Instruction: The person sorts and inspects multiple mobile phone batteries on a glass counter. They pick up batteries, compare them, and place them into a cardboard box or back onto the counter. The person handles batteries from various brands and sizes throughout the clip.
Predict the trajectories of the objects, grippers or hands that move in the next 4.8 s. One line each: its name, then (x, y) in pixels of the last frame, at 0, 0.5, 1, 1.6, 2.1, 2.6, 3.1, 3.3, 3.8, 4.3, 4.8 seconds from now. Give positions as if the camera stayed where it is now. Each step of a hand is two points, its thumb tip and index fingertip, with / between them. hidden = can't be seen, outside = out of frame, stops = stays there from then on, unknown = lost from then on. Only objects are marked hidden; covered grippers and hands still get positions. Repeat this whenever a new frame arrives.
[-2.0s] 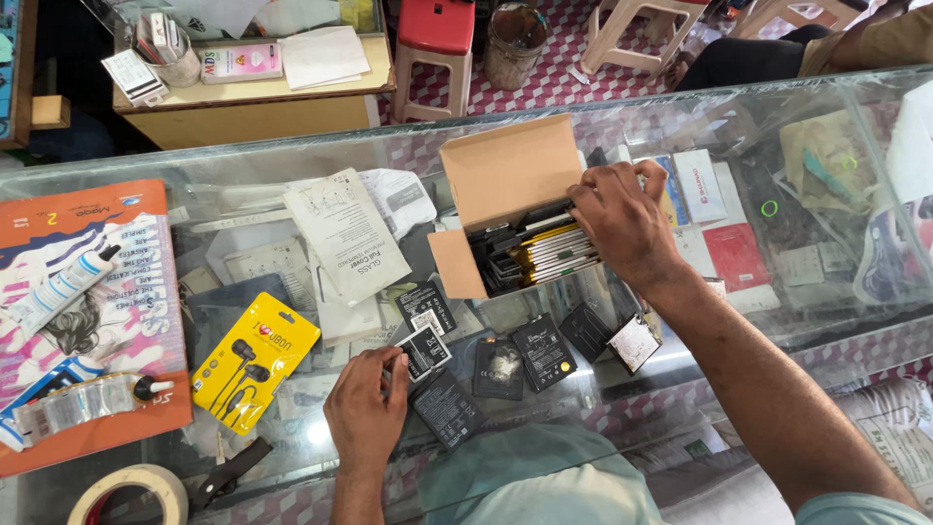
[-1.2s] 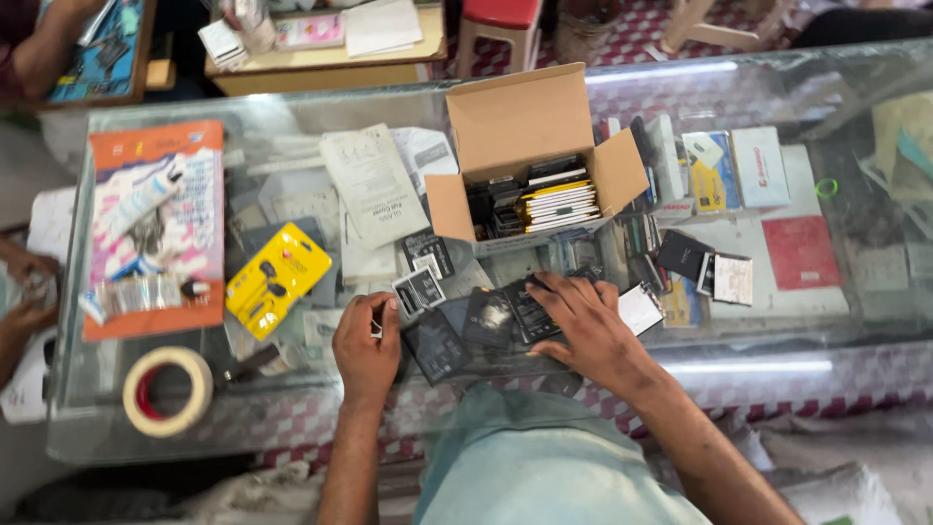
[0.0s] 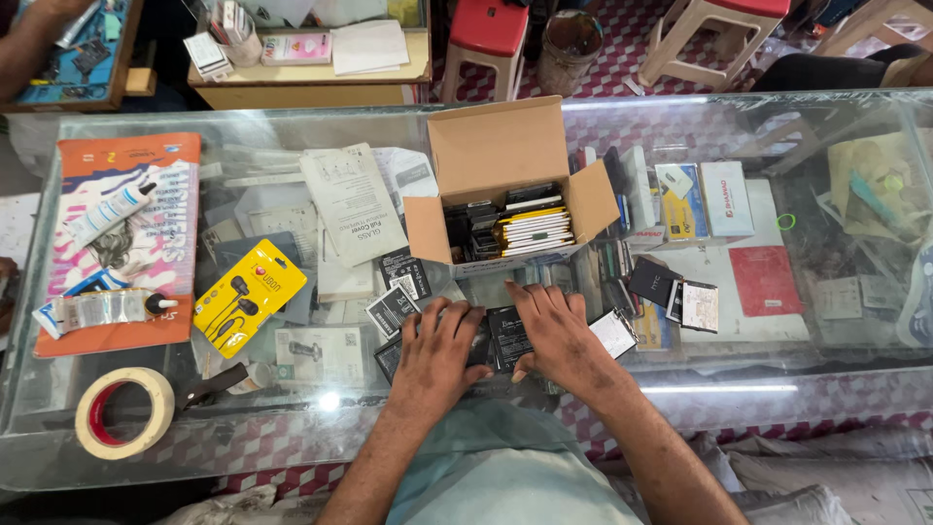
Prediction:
black battery with yellow dot sticker: (509, 337) (531, 333) (555, 328) (576, 350) (580, 359) (519, 342) (500, 345) (446, 341) (521, 361) (541, 361) (541, 361)
left hand: (487, 377)/(479, 309) (486, 365)/(469, 303) (522, 346)/(512, 330) (559, 366)/(563, 354) (575, 366)/(569, 359) (515, 340)/(509, 346) (492, 341)/(492, 340) (433, 340)/(438, 335) (507, 366)/(494, 357) (485, 349)/(443, 310) (490, 355)/(447, 298)
right hand: (518, 384)/(512, 282) (530, 336)/(541, 309) (555, 332)/(567, 274) (574, 350)/(580, 314) (582, 357)/(581, 342) (590, 348)/(634, 305) (598, 341)/(632, 295) (607, 342)/(631, 299) (518, 366)/(513, 351) (543, 361)/(533, 356) (544, 360)/(534, 354)

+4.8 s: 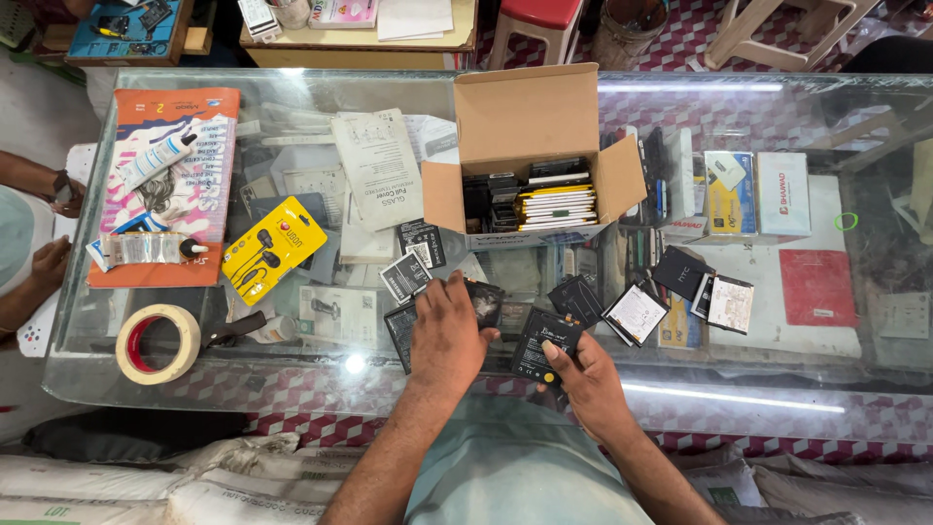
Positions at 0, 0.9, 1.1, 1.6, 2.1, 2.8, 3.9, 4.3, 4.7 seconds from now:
black battery with worn white patch: (483, 305) (491, 302) (498, 319) (513, 333) (547, 332) (536, 342) (519, 312) stops
large black Samsung battery: (401, 334) (401, 334) (401, 334) (401, 334) (401, 334) (403, 330) (478, 328) stops
left hand: (493, 334)/(455, 272) (487, 336)/(466, 287) (484, 338)/(473, 297) (495, 335)/(500, 338) (531, 342)/(514, 319) (423, 344)/(363, 313) (461, 330)/(457, 296) stops
right hand: (547, 345)/(539, 339) (547, 338)/(539, 334) (546, 337)/(538, 333) (556, 338)/(547, 325) (555, 342)/(544, 315) (543, 342)/(532, 323) (506, 322)/(499, 294) stops

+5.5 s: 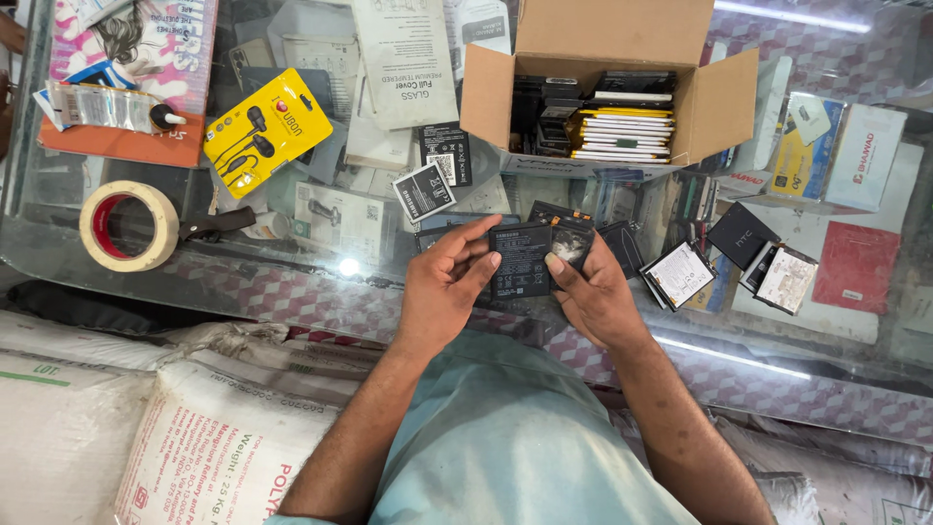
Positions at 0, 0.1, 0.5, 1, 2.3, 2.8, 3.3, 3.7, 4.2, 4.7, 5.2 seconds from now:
black battery with worn white patch: (570, 246) (570, 246) (570, 245) (586, 248) (552, 226) (547, 219) (550, 220) (548, 224) (541, 225) (544, 218) (548, 211)
large black Samsung battery: (520, 260) (519, 257) (519, 255) (541, 257) (510, 240) (506, 235) (511, 238) (507, 240) (500, 242) (504, 236) (507, 230)
black Mi battery: (432, 239) (432, 239) (432, 239) (432, 239) (432, 239) (413, 259) (400, 277) (405, 284) (380, 287) (373, 271) (395, 304)
left hand: (499, 259)/(496, 218) (495, 256)/(491, 215) (488, 249)/(487, 211) (508, 254)/(499, 230) (417, 250)/(408, 240) (437, 257)/(394, 213) (459, 327)/(412, 229) (450, 312)/(426, 252) (377, 246)/(399, 257) (388, 245)/(394, 227) (417, 280)/(411, 253)
right hand: (553, 258)/(547, 226) (557, 259)/(549, 226) (559, 256)/(548, 222) (552, 265)/(553, 228) (520, 250)/(519, 205) (517, 245)/(513, 201) (523, 248)/(517, 209) (518, 248)/(514, 210) (512, 252)/(507, 209) (516, 245)/(510, 201) (518, 238)/(513, 199)

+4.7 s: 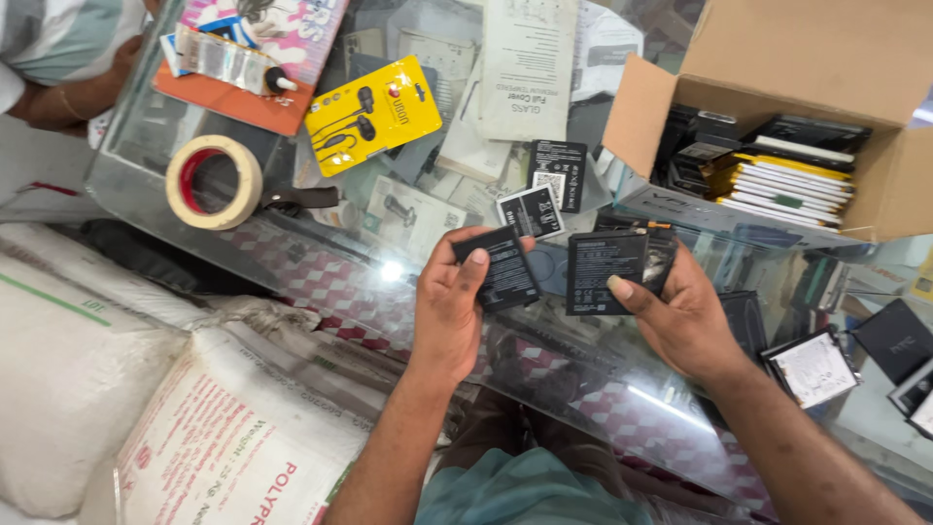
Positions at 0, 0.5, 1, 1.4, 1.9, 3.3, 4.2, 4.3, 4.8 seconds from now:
black battery with worn white patch: (659, 262) (665, 256) (679, 265) (676, 261) (681, 262) (679, 265) (672, 267) (672, 268) (664, 273)
large black Samsung battery: (606, 273) (612, 267) (625, 279) (623, 277) (629, 277) (626, 280) (621, 281) (621, 281) (613, 284)
black Mi battery: (497, 268) (528, 305) (521, 274) (511, 276) (526, 277) (522, 275) stops
left hand: (484, 253)/(490, 236) (510, 297)/(506, 267) (504, 282)/(479, 270) (498, 277)/(476, 250) (520, 287)/(523, 244) (517, 283)/(527, 247) (512, 282)/(518, 244) stops
right hand: (620, 285)/(621, 236) (624, 278)/(624, 235) (638, 289)/(628, 253) (641, 288)/(630, 251) (646, 286)/(638, 247) (641, 290)/(636, 255) (635, 290)/(626, 254) stops

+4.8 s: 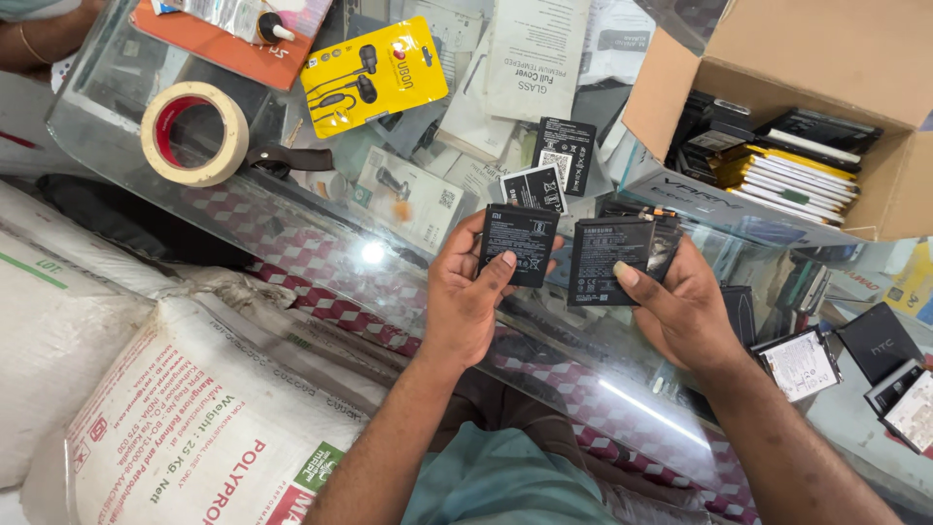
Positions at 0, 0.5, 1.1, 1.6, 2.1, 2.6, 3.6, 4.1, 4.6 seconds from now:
black Mi battery: (516, 245) (508, 256) (518, 247) (574, 264) (561, 266) (530, 261) stops
left hand: (513, 249)/(515, 209) (506, 243)/(496, 233) (508, 251)/(522, 197) (557, 266)/(545, 239) (548, 269)/(536, 247) (518, 261)/(507, 234) stops
right hand: (627, 269)/(620, 228) (625, 265)/(621, 227) (622, 267)/(619, 225) (615, 270)/(615, 226) (636, 260)/(624, 222) (624, 263)/(621, 222) (636, 265)/(625, 227) (657, 254)/(626, 225) (659, 259)/(625, 228)

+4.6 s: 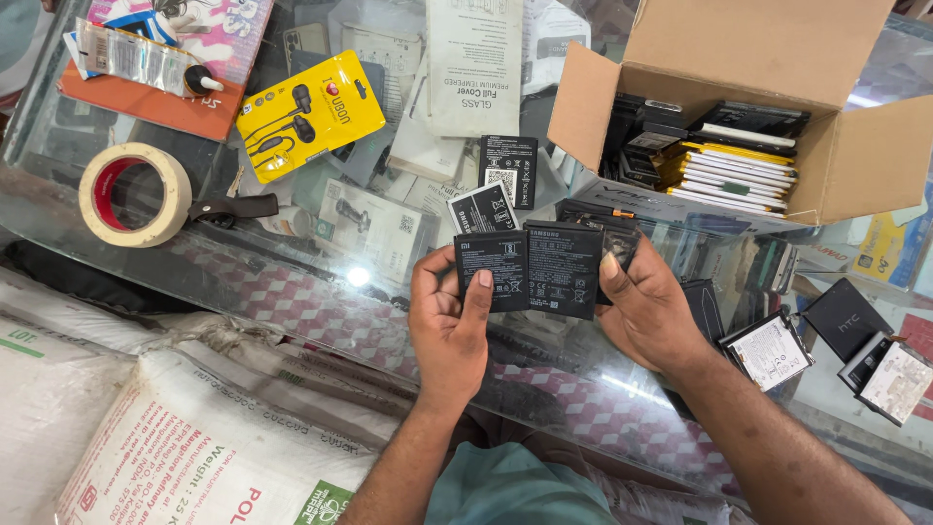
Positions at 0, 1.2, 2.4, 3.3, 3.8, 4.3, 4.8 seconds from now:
black battery with worn white patch: (620, 251) (607, 260) (604, 262) stops
large black Samsung battery: (563, 270) (534, 237) (527, 238) (527, 241) (528, 241) (526, 245) (518, 237)
black Mi battery: (491, 271) (522, 279) (517, 279) (517, 280) (518, 280) (516, 284) (511, 276)
left hand: (483, 276)/(467, 251) (513, 286)/(507, 253) (488, 280)/(499, 249) (521, 286)/(507, 250) (524, 289)/(508, 250) (523, 289)/(507, 255) (506, 285)/(497, 249)
right hand: (617, 261)/(583, 233) (594, 268)/(593, 228) (599, 266)/(588, 232) (595, 270)/(585, 235) stops

